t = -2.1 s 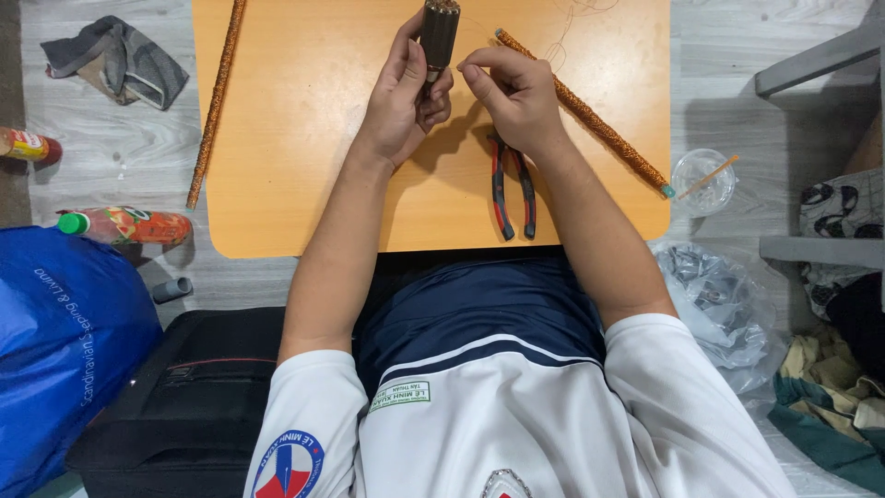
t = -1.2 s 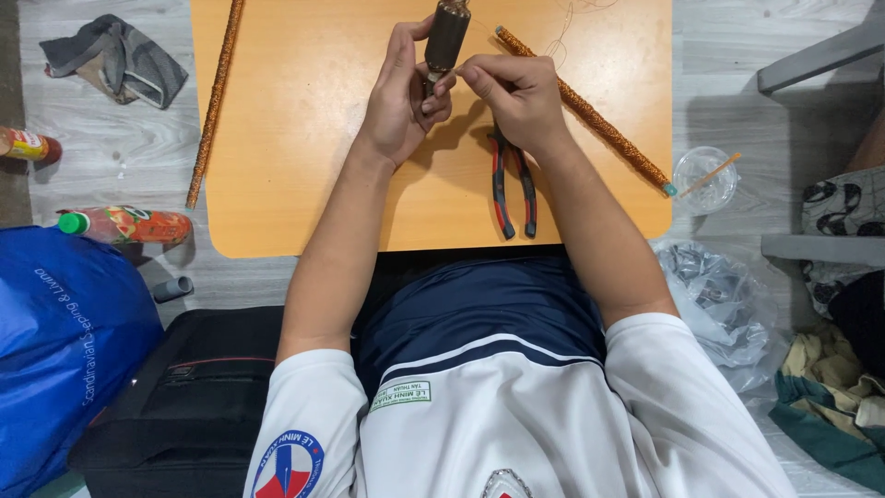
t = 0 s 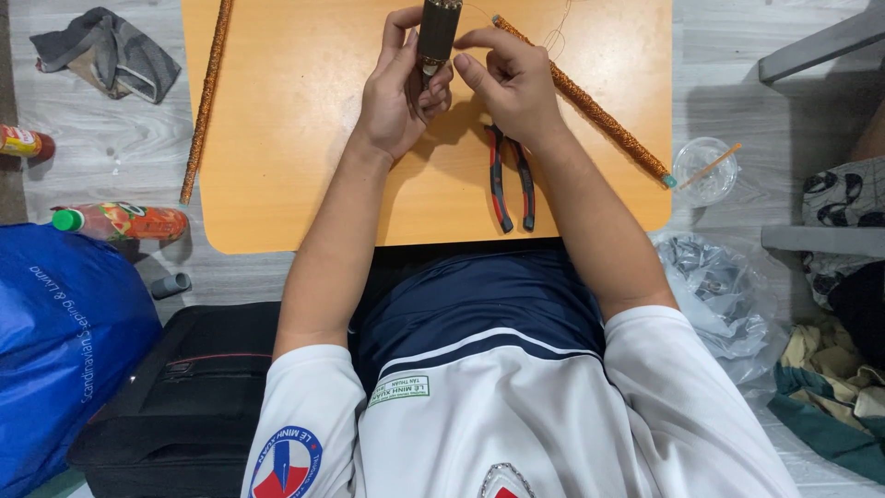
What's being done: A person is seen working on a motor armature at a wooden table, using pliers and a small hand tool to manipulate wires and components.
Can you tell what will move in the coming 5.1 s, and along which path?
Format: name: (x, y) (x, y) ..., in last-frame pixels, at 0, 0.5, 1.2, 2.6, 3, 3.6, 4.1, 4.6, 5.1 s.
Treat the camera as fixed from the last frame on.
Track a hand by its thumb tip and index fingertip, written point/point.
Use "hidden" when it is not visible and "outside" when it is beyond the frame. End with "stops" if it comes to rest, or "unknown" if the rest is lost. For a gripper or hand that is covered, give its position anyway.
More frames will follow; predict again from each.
motor armature: (438, 30) (444, 41) (451, 58) (441, 37) (444, 40) (433, 21) (433, 22) (428, 18) (415, 16)
left hand: (417, 34)/(435, 26) (426, 39)/(421, 60) (431, 39)/(427, 55) (414, 36)/(415, 52) (418, 35)/(415, 52) (422, 37)/(425, 48) (412, 27)/(424, 52) (405, 29)/(413, 52) (396, 32)/(404, 58)
right hand: (458, 59)/(456, 47) (453, 70)/(444, 30) (446, 83)/(441, 83) (444, 70)/(428, 47) (441, 78)/(432, 37) (447, 67)/(441, 72) (458, 59)/(448, 63) (464, 52)/(450, 47) (452, 61)/(440, 66)

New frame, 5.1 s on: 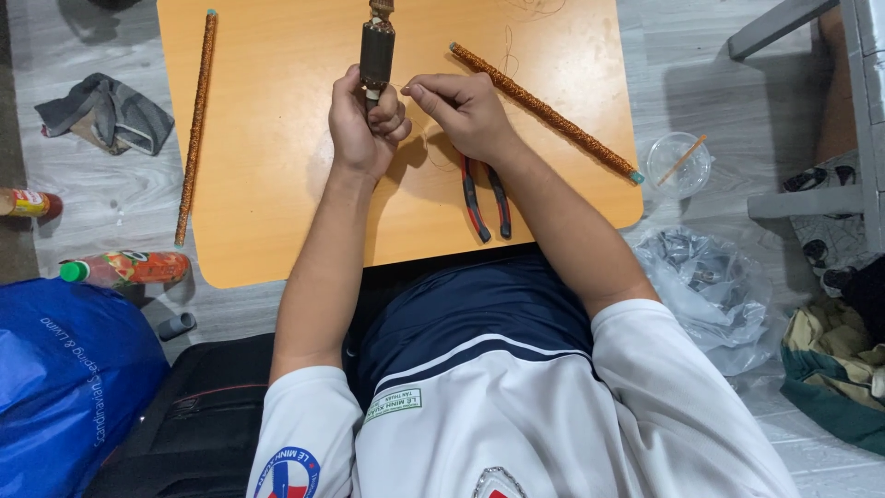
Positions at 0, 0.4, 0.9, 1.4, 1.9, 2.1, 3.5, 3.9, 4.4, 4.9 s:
motor armature: (376, 54) (386, 68) (396, 75) (400, 85) (399, 79) (396, 71) (401, 78) (405, 67) (404, 57) (397, 53)
left hand: (360, 70)/(371, 93) (366, 76)/(388, 84) (374, 74)/(398, 88) (379, 74)/(394, 105) (376, 70)/(384, 99) (376, 68)/(383, 93) (377, 73)/(383, 86) (388, 72)/(396, 71) (396, 77)/(401, 68) (389, 71)/(404, 77)
right hand: (412, 91)/(404, 96) (412, 93)/(405, 88) (412, 93)/(398, 68) (413, 100)/(396, 81) (406, 113)/(398, 89) (412, 94)/(403, 78) (403, 103)/(393, 99) (406, 95)/(402, 75) (406, 88)/(411, 73) (405, 87)/(408, 71)

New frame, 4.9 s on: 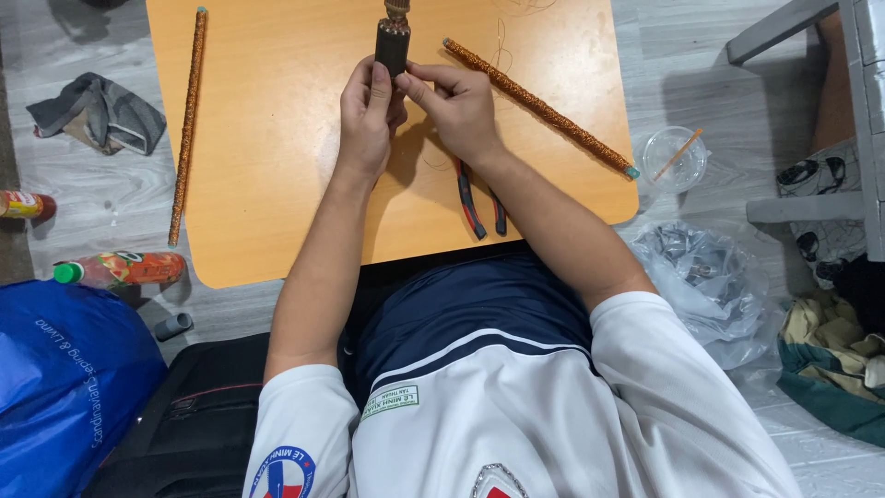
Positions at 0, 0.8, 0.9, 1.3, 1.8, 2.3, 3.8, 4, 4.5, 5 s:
motor armature: (391, 48) (384, 52) (383, 52) (383, 55) (390, 61) (394, 72) (391, 45) stops
left hand: (383, 66)/(399, 72) (363, 58)/(405, 68) (361, 59)/(403, 71) (364, 61)/(398, 85) (365, 60)/(414, 82) (375, 65)/(399, 87) (373, 61)/(402, 83) (371, 62)/(399, 84) (370, 59)/(405, 81) (379, 66)/(400, 85)
right hand: (401, 83)/(403, 67) (409, 79)/(407, 75) (408, 81)/(406, 73) (404, 84)/(403, 81) (402, 87)/(400, 42) (402, 97)/(389, 76) (428, 77)/(412, 72) (428, 79)/(405, 74) (439, 75)/(417, 75) (409, 84)/(413, 76)

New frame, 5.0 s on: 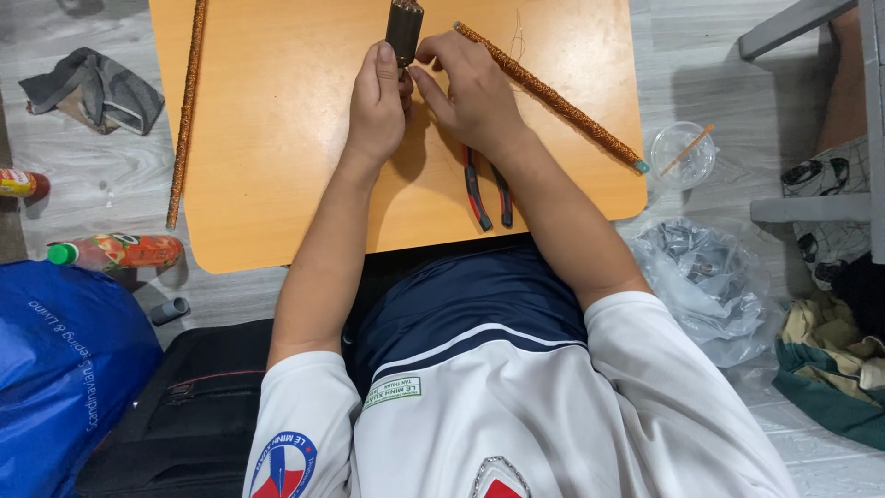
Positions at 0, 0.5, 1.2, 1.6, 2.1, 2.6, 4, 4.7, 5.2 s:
motor armature: (402, 30) (401, 26) (396, 32) (396, 38) (406, 39) (409, 43) (406, 53) stops
left hand: (386, 48)/(407, 69) (386, 47)/(406, 62) (371, 44)/(418, 60) (383, 51)/(405, 48) (390, 51)/(411, 65) (388, 44)/(411, 71) (384, 50)/(412, 84) (383, 52)/(422, 82) (382, 49)/(411, 88)
right hand: (417, 68)/(421, 60) (421, 61)/(427, 61) (437, 53)/(450, 73) (423, 70)/(424, 55) (416, 63)/(416, 65) (425, 58)/(425, 69) (433, 68)/(435, 72) (438, 64)/(446, 49) (444, 64)/(428, 69)

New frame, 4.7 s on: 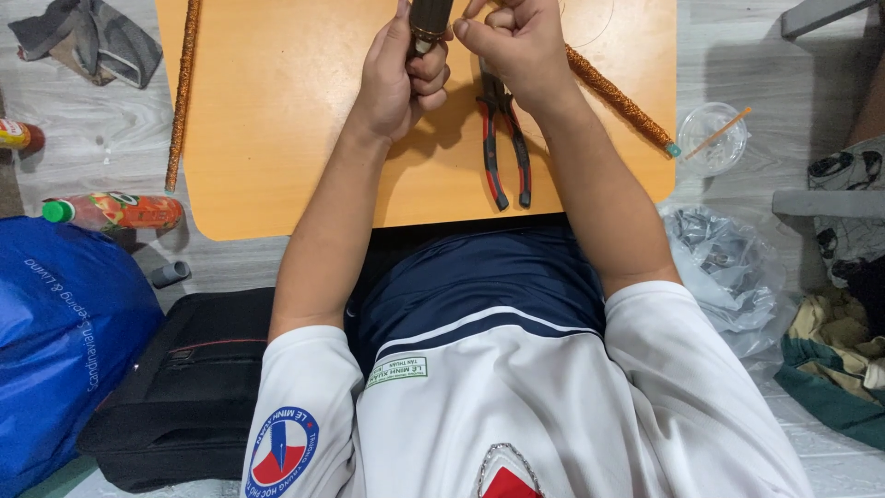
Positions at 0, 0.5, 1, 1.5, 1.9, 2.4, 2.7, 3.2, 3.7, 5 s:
left hand: (402, 4)/(443, 42) (402, 0)/(431, 48) (410, 5)/(425, 48) (413, 8)/(429, 52) (416, 11)/(438, 45) (414, 0)/(418, 10) outside (422, 11)/(425, 1) (421, 9)/outside outside
right hand: (461, 22)/(471, 4) (469, 22)/(451, 27) (444, 28)/(468, 36) (447, 35)/(455, 24) (446, 38)/(448, 32) (442, 32)/(438, 14) (439, 31)/(435, 11) (449, 23)/(489, 47) (447, 23)/(494, 46) (469, 24)/(440, 17)

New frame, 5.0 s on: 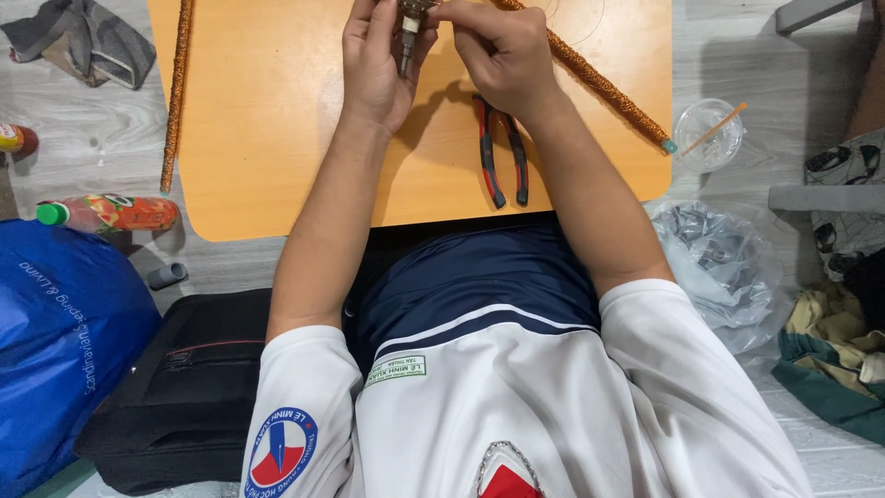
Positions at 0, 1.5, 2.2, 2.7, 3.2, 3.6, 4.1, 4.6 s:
motor armature: (413, 10) (407, 12) (411, 12) (412, 13) (401, 15) (402, 14) (402, 14) (434, 12)
left hand: outside outside/(406, 4) outside/(410, 3) outside/(412, 5) outside/(402, 8) outside/(400, 8) outside/(401, 8) (415, 6)/(433, 1)
right hand: (464, 21)/(435, 14) (452, 16)/(429, 4) (435, 26)/(437, 27) (444, 16)/(451, 29) (460, 23)/(420, 6) (465, 24)/(424, 14) (452, 30)/(424, 19) (430, 26)/(441, 43)

